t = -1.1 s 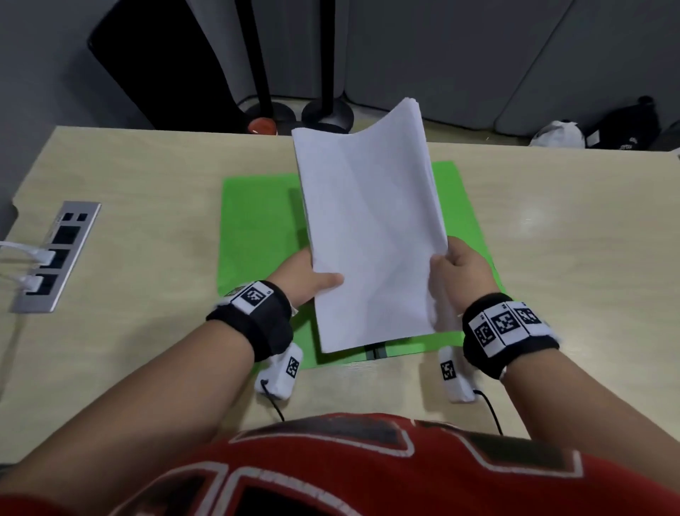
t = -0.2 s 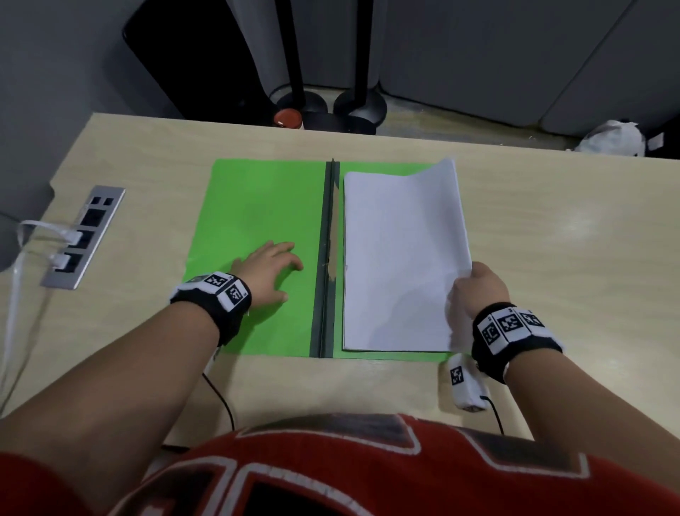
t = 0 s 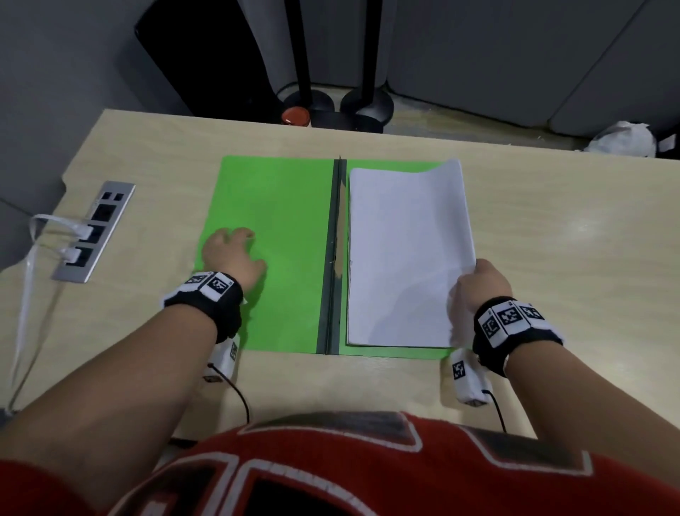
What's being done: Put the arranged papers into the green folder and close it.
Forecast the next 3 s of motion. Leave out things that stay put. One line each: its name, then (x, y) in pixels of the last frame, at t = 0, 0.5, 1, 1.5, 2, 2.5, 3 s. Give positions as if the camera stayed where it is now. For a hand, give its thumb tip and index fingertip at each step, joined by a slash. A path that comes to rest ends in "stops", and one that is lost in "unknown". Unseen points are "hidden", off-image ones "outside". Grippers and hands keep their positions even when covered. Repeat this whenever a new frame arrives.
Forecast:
green folder: (322, 255) (315, 256) (316, 250) (306, 278) (428, 307) (396, 259) (279, 215)
left hand: (261, 266)/(251, 237) (245, 254)/(229, 264) (202, 234)/(198, 241) (278, 149)/(267, 166) (383, 247)/(371, 249) (339, 270)/(314, 251) (255, 255)/(229, 244)
right hand: (474, 281)/(469, 275) (469, 282)/(466, 277) (469, 283)/(466, 275) (467, 274)/(468, 273) (521, 272)/(505, 291) (447, 289)/(458, 286) (358, 264)/(365, 258)

